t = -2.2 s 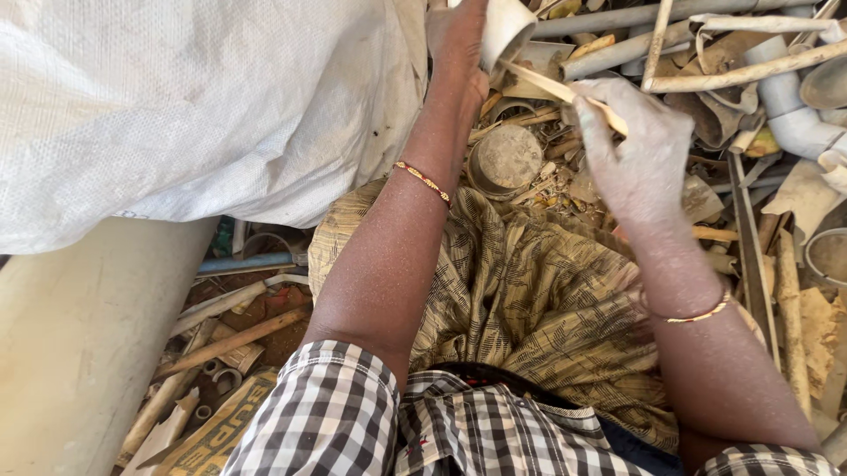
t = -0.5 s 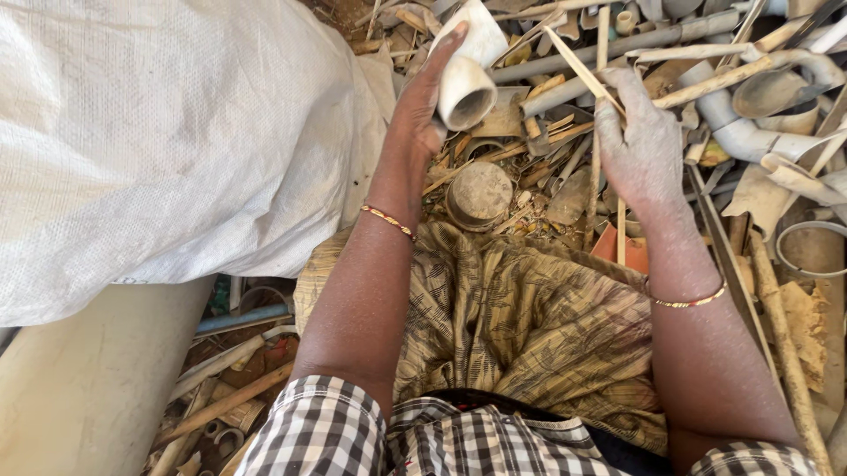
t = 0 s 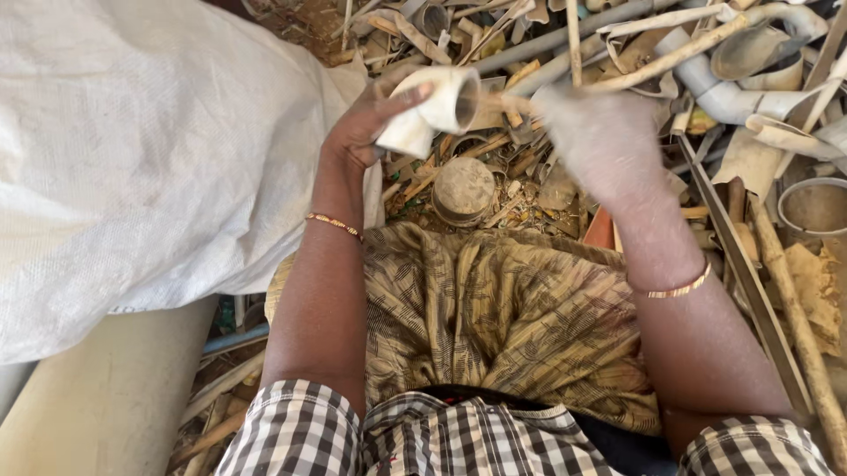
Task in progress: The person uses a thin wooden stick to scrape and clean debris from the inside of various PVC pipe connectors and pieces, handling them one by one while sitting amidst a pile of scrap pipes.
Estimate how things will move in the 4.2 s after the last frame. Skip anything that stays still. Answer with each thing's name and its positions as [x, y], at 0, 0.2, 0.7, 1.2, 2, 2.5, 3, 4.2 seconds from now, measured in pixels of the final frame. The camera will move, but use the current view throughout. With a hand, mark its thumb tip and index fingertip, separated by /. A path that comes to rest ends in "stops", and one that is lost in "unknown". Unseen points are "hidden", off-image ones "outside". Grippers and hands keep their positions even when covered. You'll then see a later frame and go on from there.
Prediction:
white PVC elbow connector: [426, 106] [428, 111] [446, 82] [436, 108] [435, 96] [430, 78] [430, 73] [449, 89]
thin pointed wooden stick: [510, 102] [516, 97] [481, 127] [472, 148] [470, 116] [454, 152] [435, 145] [450, 128]
left hand: [425, 96]/[425, 70] [432, 107]/[432, 82] [418, 96]/[424, 44] [446, 63]/[421, 51] [404, 61]/[431, 74] [405, 54]/[422, 60] [399, 46]/[422, 53] [401, 60]/[440, 60]
right hand: [529, 115]/[535, 117] [531, 124]/[547, 130] [492, 135]/[489, 139] [495, 151]/[506, 150] [485, 128]/[487, 117] [460, 164]/[460, 150] [446, 162]/[432, 143] [451, 127]/[451, 124]

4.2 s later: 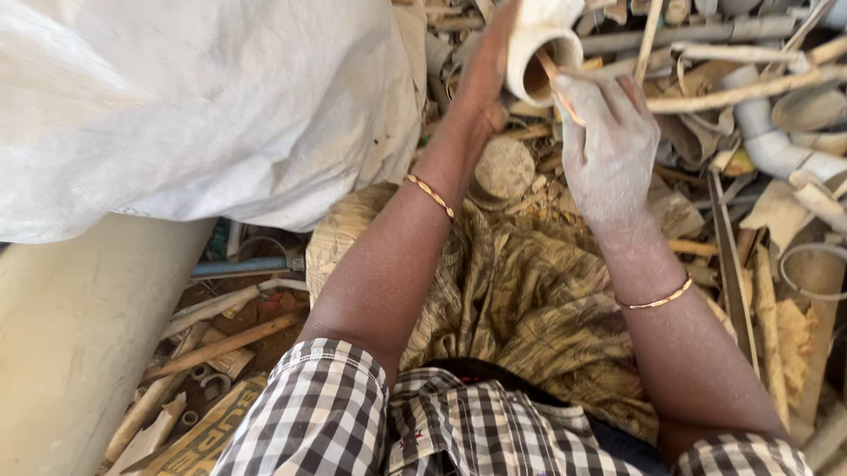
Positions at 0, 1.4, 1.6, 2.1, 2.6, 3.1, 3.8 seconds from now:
white PVC elbow connector: [544, 46] [541, 75] [538, 73] [536, 62] stops
thin pointed wooden stick: [560, 86] [566, 106] [573, 95] [569, 96] [570, 95] [564, 98] [573, 101]
left hand: outside/[542, 10] [518, 27]/[534, 40] [513, 25]/[528, 36] [494, 6]/[521, 23] outside/[531, 12] stops
right hand: [562, 84]/[563, 81] [576, 94]/[569, 100] [578, 88]/[576, 95] [579, 111]/[579, 109] [583, 95]/[574, 93] [575, 92]/[573, 92] [577, 100]/[574, 97]

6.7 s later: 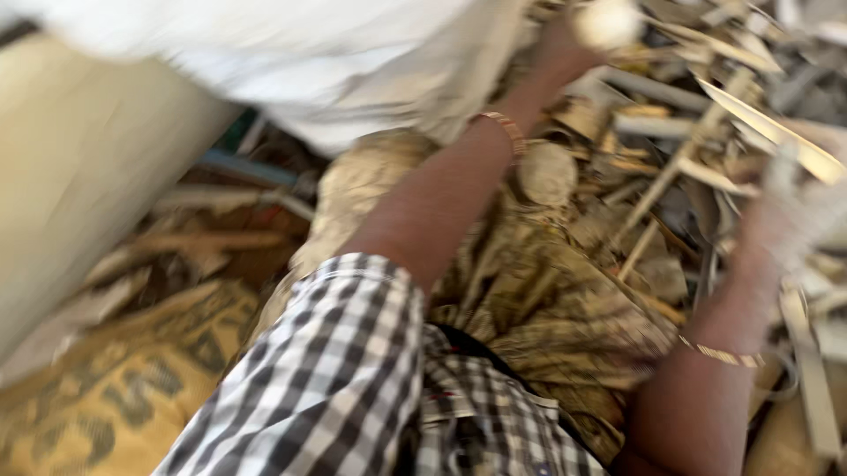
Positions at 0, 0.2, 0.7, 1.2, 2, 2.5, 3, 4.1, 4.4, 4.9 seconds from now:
white PVC elbow connector: [607, 22] [619, 102] [603, 148] [597, 137] [592, 115] [605, 134] [614, 135] [612, 104] [629, 111] [621, 104]
thin pointed wooden stick: [772, 130] [816, 143] outside [838, 142] [676, 145] [657, 137] [675, 139] [650, 155] [658, 154] [649, 160]
left hand: [612, 60]/[592, 8] [593, 106]/[629, 66] [591, 171]/[619, 122] [595, 163]/[600, 116] [577, 86]/[585, 106] [599, 103]/[608, 120] [605, 105]/[615, 119] [604, 78]/[596, 85] [606, 80]/[599, 87] [593, 69]/[595, 79]
right hand: [797, 148]/[806, 150] [841, 158]/[837, 150] outside outside [691, 150]/[689, 144] [662, 147]/[662, 137] [677, 140]/[674, 140] [652, 167]/[661, 159] [670, 183]/[679, 182] [646, 186]/[649, 189]

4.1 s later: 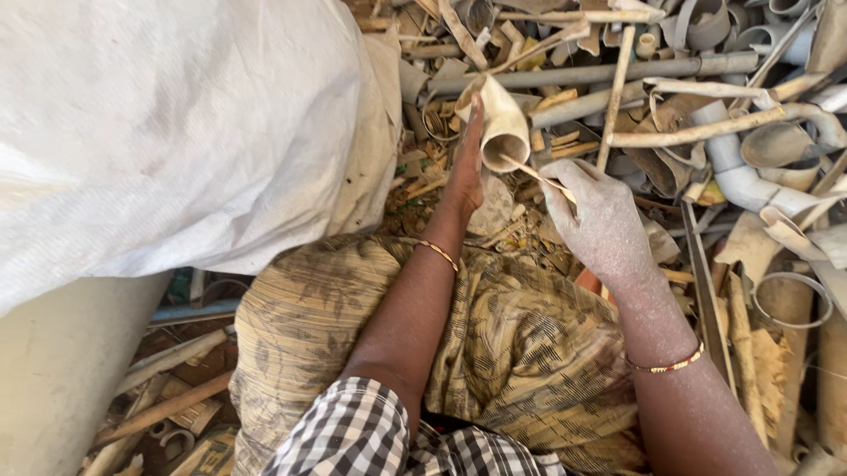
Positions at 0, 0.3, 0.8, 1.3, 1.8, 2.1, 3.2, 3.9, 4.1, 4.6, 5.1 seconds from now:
white PVC elbow connector: [499, 122] [517, 122] [507, 119] [507, 125] [506, 128] [505, 135] [523, 142] [532, 149] stops
thin pointed wooden stick: [539, 177] [552, 163] [550, 166] [532, 180] [531, 180] [546, 167] [537, 167] [557, 163] [557, 166] [563, 164] [566, 165]
left hand: [476, 110]/[481, 106] [478, 112]/[484, 108] [464, 107]/[476, 104] [465, 110]/[474, 110] [464, 109]/[476, 112] [465, 112]/[474, 121] [485, 115]/[487, 130] [497, 118]/[486, 141] stops
right hand: [545, 188]/[550, 177] [575, 185]/[582, 180] [558, 192]/[564, 189] [552, 198]/[553, 203] [547, 198]/[549, 202] [555, 190]/[571, 202] [549, 190]/[562, 189] [553, 178]/[575, 191] [553, 180]/[573, 191] [561, 175]/[577, 182] [564, 179]/[578, 185]

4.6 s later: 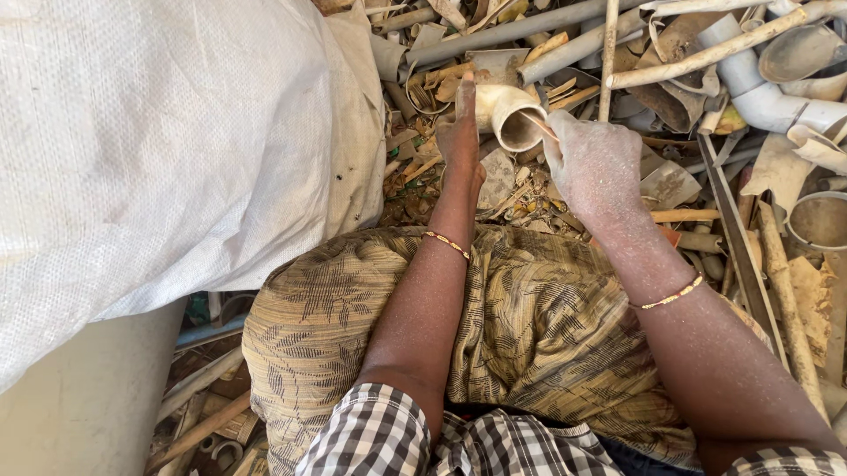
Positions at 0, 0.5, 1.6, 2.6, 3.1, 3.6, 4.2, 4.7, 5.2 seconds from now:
white PVC elbow connector: [510, 114] [509, 112] [508, 110] [503, 104] [493, 109] [487, 102] [454, 96] [450, 90] [469, 79]
thin pointed wooden stick: [540, 127] [543, 128] [547, 135] [538, 145] [528, 153] [518, 154] [510, 157] [517, 151] [517, 150]
left hand: [470, 84]/[463, 113] [467, 87]/[463, 111] [466, 87]/[456, 105] [459, 82]/[455, 91] [450, 84]/[446, 94] [444, 79]/[430, 94] [401, 81]/[416, 79] [415, 75]/[408, 64] [442, 75]/[449, 65]
right hand: [539, 140]/[558, 144] [543, 143]/[559, 148] [546, 152]/[565, 160] [547, 157]/[561, 161] [529, 165]/[554, 169] [527, 167]/[540, 169] [524, 171]/[528, 171] [527, 172]/[541, 184] [525, 165]/[526, 159]

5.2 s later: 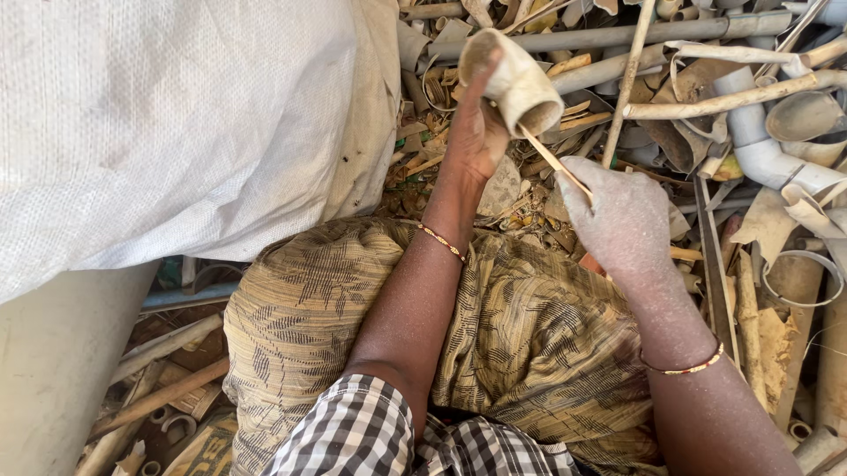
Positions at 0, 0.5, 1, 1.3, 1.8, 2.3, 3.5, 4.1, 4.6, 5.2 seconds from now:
white PVC elbow connector: [512, 82] [523, 82] [501, 94] [485, 89] [483, 91] [510, 109] [557, 122] [508, 72] [501, 86] [511, 83]
thin pointed wooden stick: [556, 161] [573, 157] [541, 176] [518, 159] [531, 180] [665, 152] [655, 150] [609, 162] [593, 149] [563, 149]
left hand: [490, 73]/[490, 65] [528, 84]/[522, 62] [443, 58]/[510, 54] [432, 66]/[493, 53] [431, 66]/[498, 53] [479, 70]/[488, 67] [527, 91]/[558, 89] [517, 97]/[522, 90] [502, 85]/[496, 73] [523, 100]/[513, 61]
right hand: [561, 177]/[562, 172] [578, 169]/[577, 145] [547, 201]/[532, 182] [545, 197]/[522, 179] [545, 195]/[524, 173] [677, 166]/[663, 146] [663, 152]/[652, 137] [626, 167]/[610, 153] [606, 162]/[598, 141] [591, 171]/[583, 152]

